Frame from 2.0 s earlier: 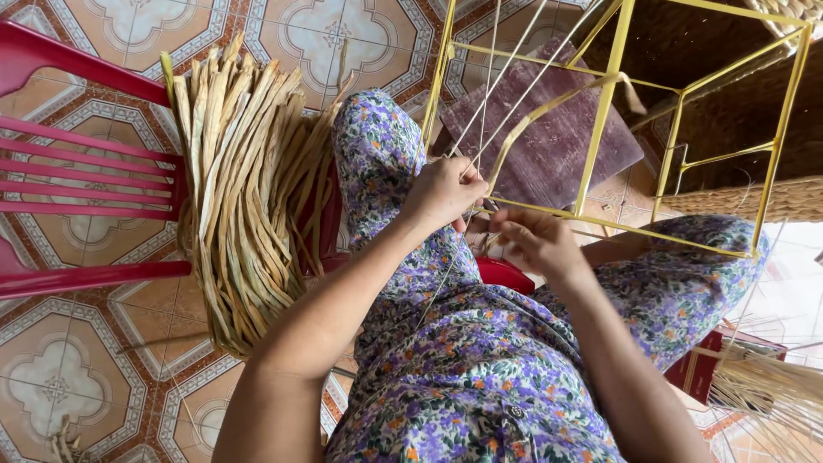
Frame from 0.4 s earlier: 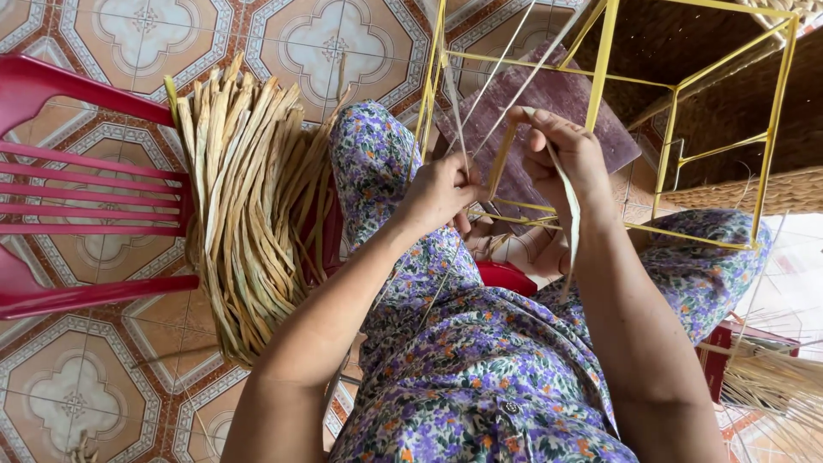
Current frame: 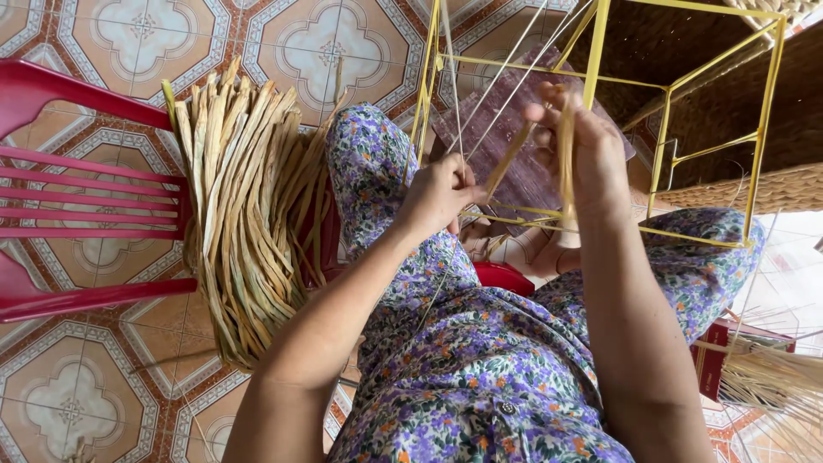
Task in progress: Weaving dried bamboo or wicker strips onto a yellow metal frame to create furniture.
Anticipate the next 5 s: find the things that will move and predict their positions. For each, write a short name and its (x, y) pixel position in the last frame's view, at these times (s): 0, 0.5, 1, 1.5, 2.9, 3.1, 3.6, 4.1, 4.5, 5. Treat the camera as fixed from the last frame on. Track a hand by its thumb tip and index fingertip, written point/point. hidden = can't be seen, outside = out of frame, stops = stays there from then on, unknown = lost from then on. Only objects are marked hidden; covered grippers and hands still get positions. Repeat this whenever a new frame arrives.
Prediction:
flat dried weaving strip: (547, 109) (576, 108) (535, 249) (612, 150) (593, 158) (674, 174) (580, 163) (537, 158) (534, 142) (535, 149)
thin bamboo stick: hidden hidden hidden hidden hidden hidden (669, 139) (604, 135) (547, 151) (527, 146)
left hand: (483, 194)/(471, 187) (483, 187)/(478, 200) (473, 190)/(474, 196) (485, 189)/(480, 203) (517, 190)/(519, 162) (788, 348)/outside (631, 200)/(652, 202) (486, 198)/(471, 178) (489, 183)/(484, 191) (488, 181)/(486, 185)
right hand: (572, 99)/(538, 103) (502, 228)/(502, 209) (539, 250)/(530, 252) (715, 138)/(662, 153) unknown

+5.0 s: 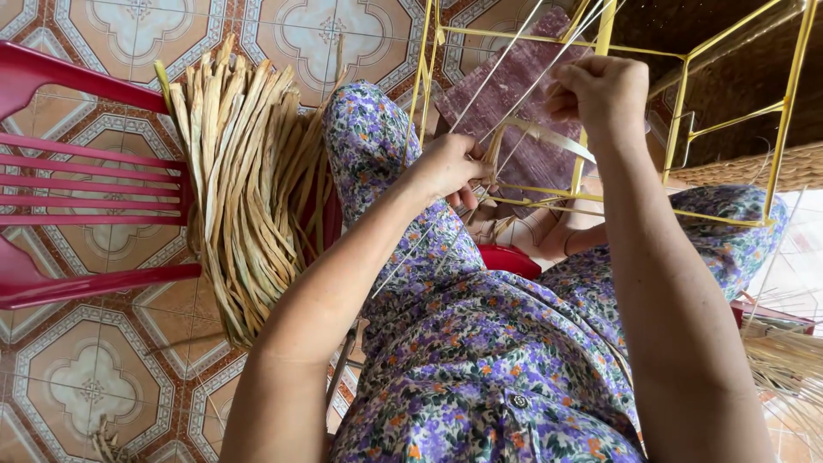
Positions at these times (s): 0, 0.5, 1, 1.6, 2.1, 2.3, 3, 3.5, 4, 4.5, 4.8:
flat dried weaving strip: (538, 131) (547, 156) (566, 164) (565, 173) (555, 224) (528, 273) (553, 128) (555, 152) (583, 161) (538, 118) (569, 148)
thin bamboo stick: (530, 129) (512, 124) (519, 131) (508, 123) (506, 114) (506, 117) (505, 112) (506, 114) (531, 123) (520, 99) (520, 111)
left hand: (490, 166)/(488, 170) (488, 167)/(485, 164) (490, 161)/(481, 161) (495, 166)/(493, 177) (493, 176)/(490, 178) (487, 175)/(489, 172) (501, 171)/(492, 177) (494, 168)/(491, 175) (502, 170)/(500, 168) (506, 171)/(500, 169) (508, 174)/(496, 185)
right hand: (558, 68)/(551, 79) (531, 98)/(531, 96) (504, 191)/(498, 168) (524, 215)/(521, 222) (544, 265)/(542, 250) (542, 285)/(533, 288) (517, 210)/(512, 192) (514, 213)/(512, 210) (605, 165)/(578, 165) (594, 128)/(557, 150) (514, 221)/(521, 187)

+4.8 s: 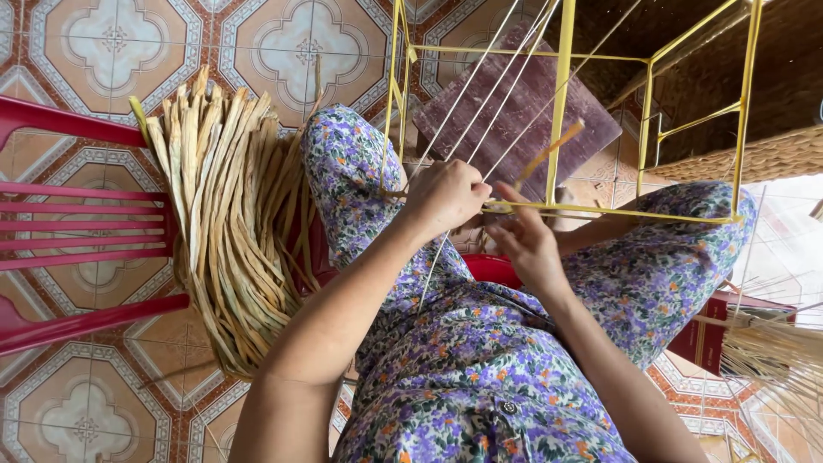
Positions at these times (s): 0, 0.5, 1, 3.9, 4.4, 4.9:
yellow metal frame: (566, 96) (563, 97) (543, 93) (561, 90) stops
flat dried weaving strip: (540, 157) (526, 228) (534, 139) (518, 147) (522, 130) (519, 128)
thin bamboo stick: (491, 125) (480, 110) (466, 98) (490, 67) (472, 110) (468, 107)
thin bamboo stick: hidden hidden hidden (639, 233) (600, 142) (582, 125)
left hand: (485, 185)/(474, 196) (474, 193)/(470, 186) (477, 178)/(469, 196) (502, 127)/(496, 92) (482, 171)/(473, 181) (480, 167)/(473, 174)
right hand: (495, 230)/(499, 197) (533, 226)/(515, 220) (626, 213)/(607, 209) (682, 124)/(656, 122) unknown

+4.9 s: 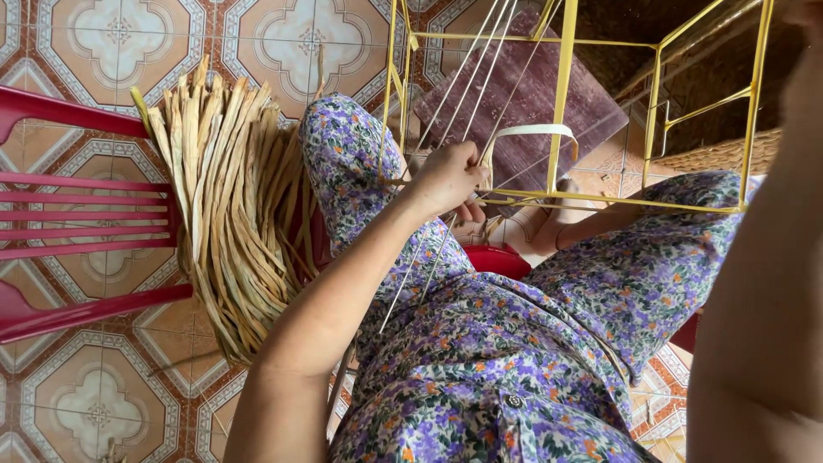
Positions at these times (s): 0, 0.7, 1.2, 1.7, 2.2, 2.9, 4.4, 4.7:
yellow metal frame: (568, 87) (573, 99) (569, 106) (572, 98) (576, 96) (576, 96) (571, 87) (571, 89)
flat dried weaving strip: (527, 130) (535, 135) (542, 135) (552, 135) (572, 137) (575, 208) (578, 143) (547, 159)
thin bamboo stick: (476, 109) (478, 114) (472, 121) (469, 103) (480, 110) (486, 118) (485, 105) (500, 107)
thin bamboo stick: (592, 129) (553, 120) (511, 146) (518, 131) (526, 124) (498, 116) (509, 108) (513, 110)
left hand: (487, 169)/(480, 176) (492, 174)/(488, 174) (490, 172)/(488, 174) (490, 170)/(484, 168) (491, 174)/(499, 182) (503, 195)/(494, 180) (505, 179)/(495, 188) (502, 180)/(494, 194)
right hand: outside (495, 214)/(490, 207) (471, 253)/(469, 263) (473, 251)/(465, 251) (487, 190)/(485, 172) (592, 181)/(579, 183) (550, 210)/(534, 216) (530, 208)/(524, 179)

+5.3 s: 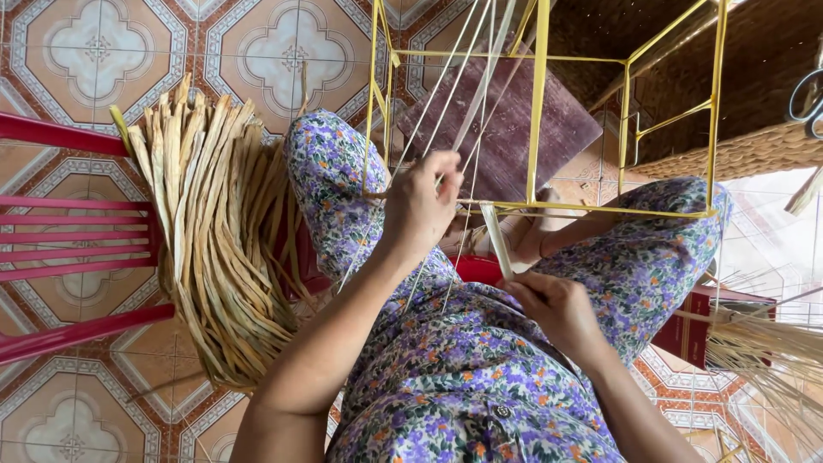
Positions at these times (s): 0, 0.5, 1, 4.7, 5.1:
flat dried weaving strip: (499, 247) (546, 171) (573, 129) (522, 141) (515, 129)
thin bamboo stick: (481, 122) (500, 114) (504, 102) (495, 114) (492, 119)
left hand: (459, 174)/(457, 161) (475, 193)/(475, 192) (484, 188)/(481, 200) (484, 189)/(477, 163) (484, 176)/(479, 186)
right hand: (512, 287)/(507, 282) (568, 161)/(552, 167) (605, 175)/(579, 172) unknown

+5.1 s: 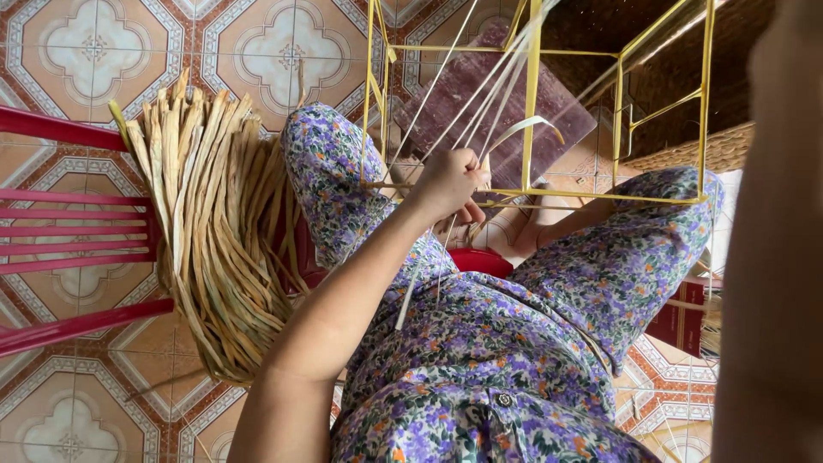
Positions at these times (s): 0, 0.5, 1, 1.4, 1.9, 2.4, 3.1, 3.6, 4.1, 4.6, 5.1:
flat dried weaving strip: (517, 126) (520, 127) (521, 128) (527, 124) (536, 117) (537, 115) (532, 124) (514, 220) (544, 125) (539, 154) (521, 218)
thin bamboo stick: (579, 98) (541, 120) (522, 126) (506, 145) (500, 149) (505, 139) (510, 129) (500, 133) (465, 115) (533, 120) (502, 113)
left hand: (487, 172)/(482, 181) (488, 173)/(483, 180) (485, 172)/(483, 177) (486, 172)/(484, 174) (487, 170)/(485, 172) (487, 171)/(487, 170) (484, 181)/(494, 181) (493, 174)/(493, 181) (493, 177)/(482, 174) (497, 184)/(488, 204) (497, 181)/(501, 180)
right hand: outside/(674, 4) outside (498, 212)/(492, 222) (485, 243)/(483, 258) (488, 244)/(485, 258) (499, 227)/(488, 211) (476, 200)/(469, 194) (511, 210)/(505, 220) (565, 141)/(536, 145) (499, 224)/(501, 198) (533, 216)/(523, 223)

